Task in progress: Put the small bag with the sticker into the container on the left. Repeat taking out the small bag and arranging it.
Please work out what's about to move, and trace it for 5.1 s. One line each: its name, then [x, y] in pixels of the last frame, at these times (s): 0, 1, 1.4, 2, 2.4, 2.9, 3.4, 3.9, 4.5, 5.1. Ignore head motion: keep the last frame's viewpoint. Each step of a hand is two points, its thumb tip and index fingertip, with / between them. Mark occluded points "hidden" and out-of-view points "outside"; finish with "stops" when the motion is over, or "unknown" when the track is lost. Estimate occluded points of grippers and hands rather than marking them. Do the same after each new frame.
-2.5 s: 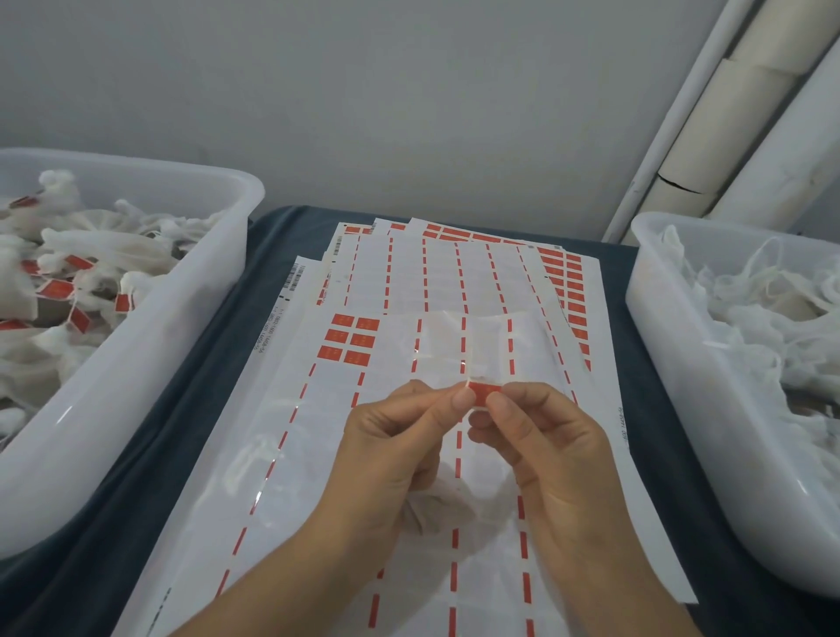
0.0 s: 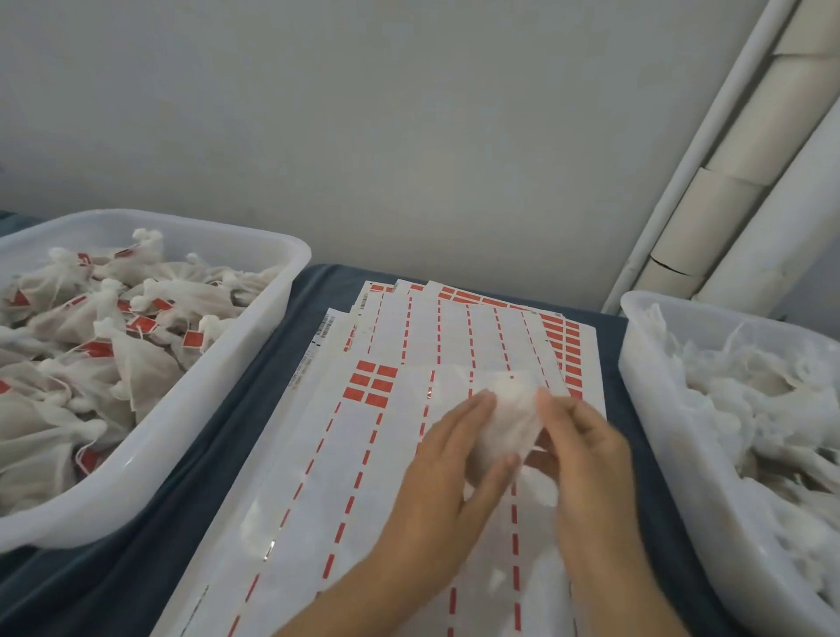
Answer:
small white drawstring bag: hidden [438, 477] [440, 468] [378, 409] [454, 477] [485, 486] [486, 493] [470, 477] [450, 533] [475, 482]

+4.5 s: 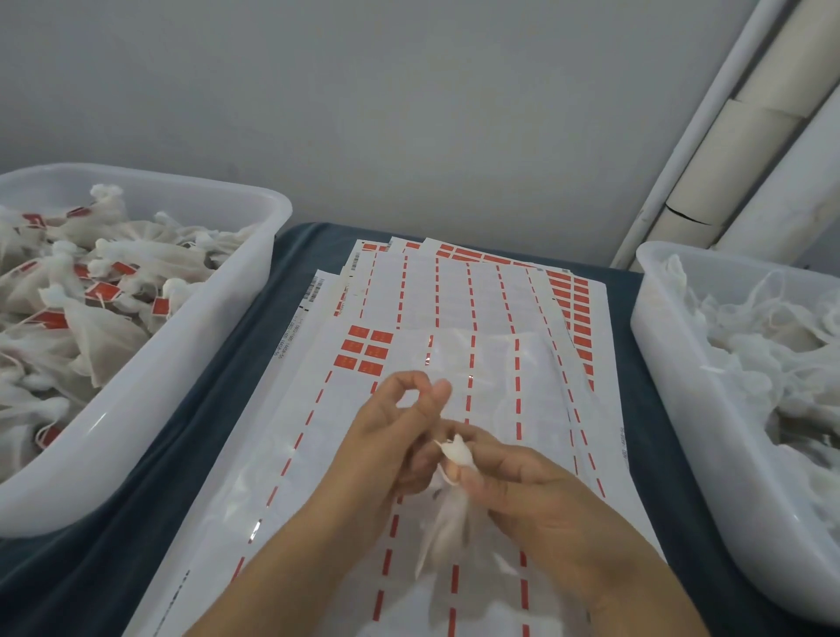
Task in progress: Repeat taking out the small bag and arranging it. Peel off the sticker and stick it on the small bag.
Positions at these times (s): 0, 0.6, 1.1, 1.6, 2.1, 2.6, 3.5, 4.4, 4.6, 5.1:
small white drawstring bag: [449, 512] [476, 454] [476, 457] [457, 480] hidden hidden hidden hidden hidden hidden
red sticker: [370, 334] [370, 334] [370, 334] [370, 334] [370, 334] [370, 334] [357, 293] [348, 289] [347, 288] [352, 293]
white sticker sheet with red labels: [407, 485] [407, 485] [407, 485] [407, 485] [407, 485] [407, 485] [411, 428] stops
left hand: [458, 389]/[445, 395] [423, 365]/[422, 349] [476, 425]/[470, 427] [371, 356]/[386, 347] [374, 326]/[371, 305] [374, 338]/[360, 315] [369, 320]/[369, 296] [361, 315]/[362, 294] stops
right hand: [450, 459]/[411, 446] [499, 409]/[474, 401] [479, 421]/[451, 405] [448, 431]/[449, 373] [419, 407]/[422, 381] [389, 326]/[398, 324] [372, 316]/[355, 293] [352, 313]/[350, 308] [361, 312]/[357, 307] [364, 312]/[347, 307]

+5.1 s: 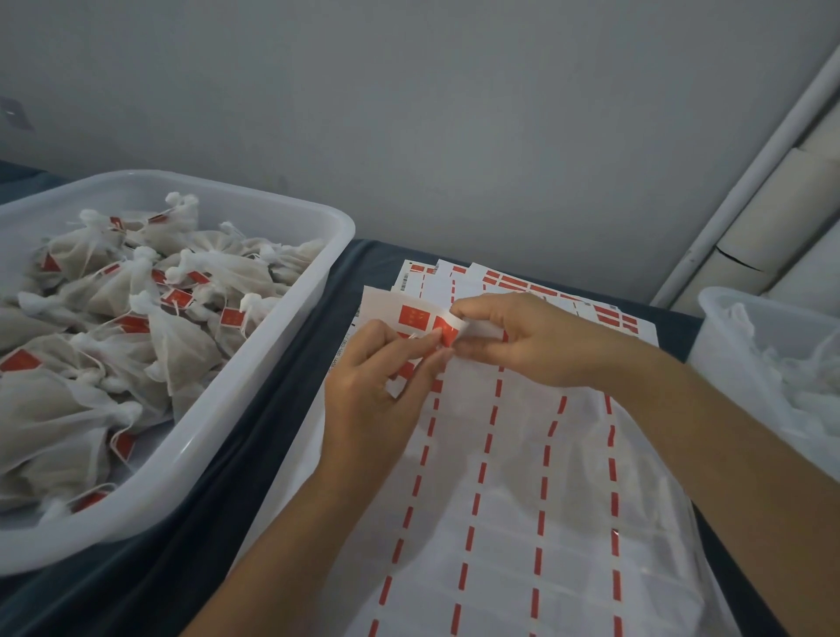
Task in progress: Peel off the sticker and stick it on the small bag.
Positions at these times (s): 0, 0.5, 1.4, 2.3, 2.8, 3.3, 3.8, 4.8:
red sticker: [428, 323] [428, 318] [424, 320] [433, 324] [434, 323] [446, 322] [537, 399] [594, 388]
white sticker sheet with red labels: [487, 473] [487, 471] [489, 473] [492, 474] [493, 475] [488, 509] stops
left hand: [444, 351]/[435, 327] [441, 349]/[431, 328] [445, 347]/[435, 314] [454, 344]/[455, 338] [452, 341]/[451, 333] [454, 336]/[449, 330] [535, 436]/[528, 409] [582, 516]/[569, 499]
right hand: [438, 344]/[418, 335] [434, 338]/[421, 340] [441, 331]/[430, 332] [447, 338]/[433, 338] [448, 337]/[443, 341] [448, 338]/[449, 324] [538, 382]/[540, 391] [560, 478]/[588, 395]

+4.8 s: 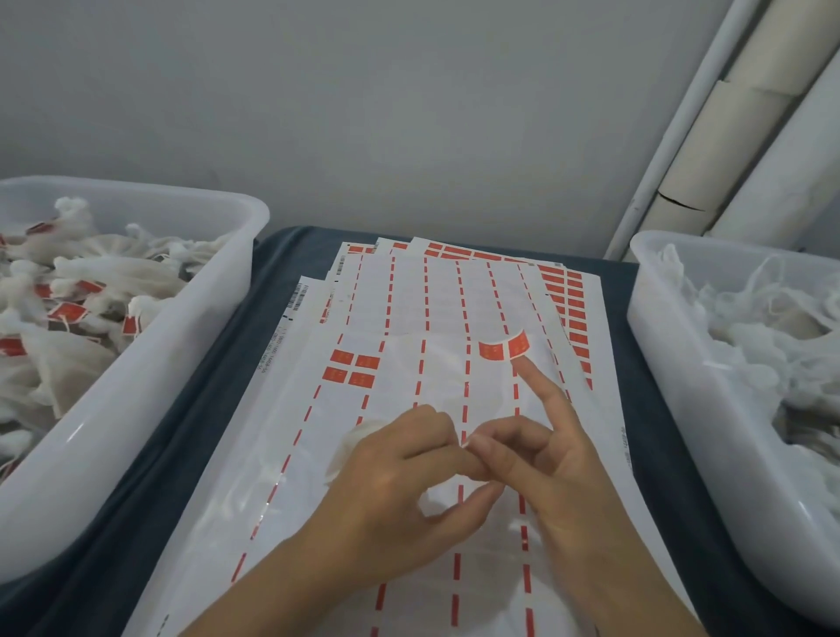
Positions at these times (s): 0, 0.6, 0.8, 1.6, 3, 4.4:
small white drawstring bag: [354, 449] [399, 441] [394, 437] [407, 449] [406, 473] [397, 444]
red sticker: [504, 348] [557, 332] [547, 339] [484, 440] [474, 429] [465, 416]
left hand: [501, 480]/[492, 464] [466, 420]/[468, 431] [458, 412]/[459, 426] [473, 429]/[472, 441] [465, 421]/[463, 429] [470, 424]/[471, 401]
right hand: [471, 445]/[502, 356] [503, 418]/[553, 345] [502, 402]/[541, 351] [485, 439]/[484, 430] [498, 428]/[486, 426] [518, 416]/[523, 375]

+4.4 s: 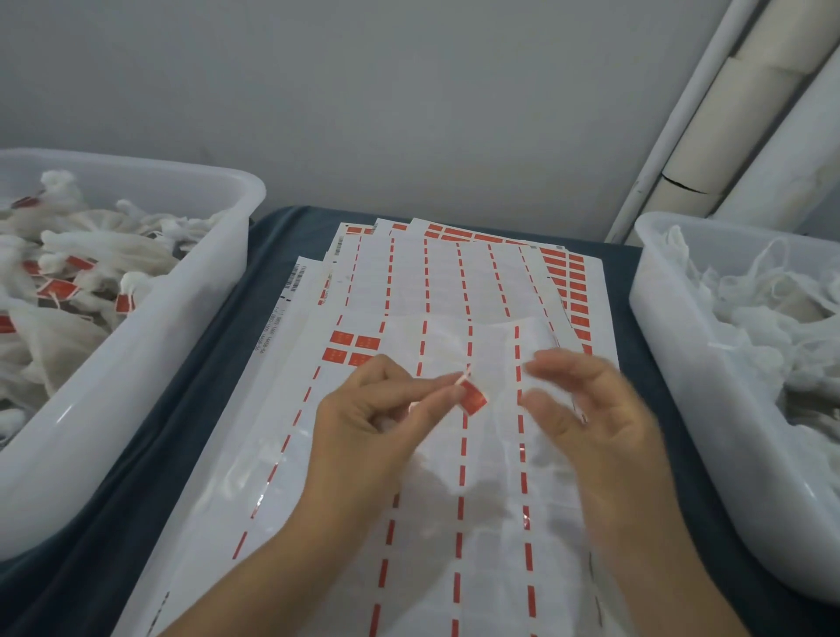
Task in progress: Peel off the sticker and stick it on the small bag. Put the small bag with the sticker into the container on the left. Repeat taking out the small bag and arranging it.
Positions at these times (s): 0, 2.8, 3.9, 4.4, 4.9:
small white drawstring bag: [400, 423] hidden [98, 269] stops
small white drawstring bag: hidden hidden hidden [418, 429] [435, 438]
red sticker: [470, 395] hidden [42, 287] stops

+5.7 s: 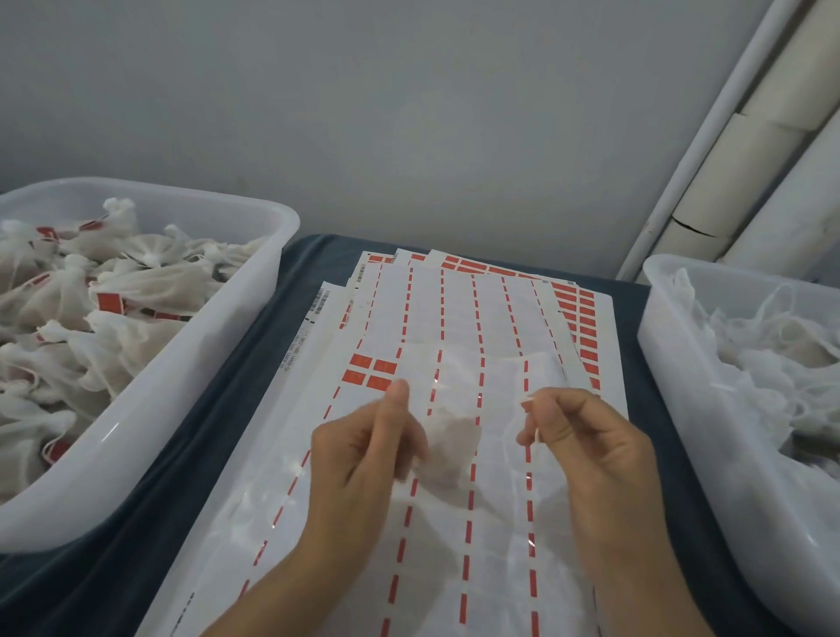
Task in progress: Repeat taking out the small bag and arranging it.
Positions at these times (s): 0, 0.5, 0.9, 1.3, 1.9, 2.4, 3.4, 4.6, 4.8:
small white drawstring bag: [446, 449] [382, 391] [463, 481] [498, 488] [487, 485] [469, 516] [474, 471] hidden hidden
left hand: [412, 378]/[439, 445] [384, 365]/[403, 388] [507, 461]/[454, 509] [498, 458]/[485, 478] [471, 438]/[468, 443] [459, 416]/[453, 413] [468, 420]/[481, 434] [356, 342]/[363, 325] [369, 363]/[365, 333]
right hand: [542, 403]/[522, 409] [483, 436]/[476, 442] [463, 427]/[452, 424] [496, 419]/[488, 408] [478, 444]/[453, 434] [469, 447]/[420, 455] [480, 426]/[444, 426] [397, 356]/[413, 315] [380, 367]/[402, 319]

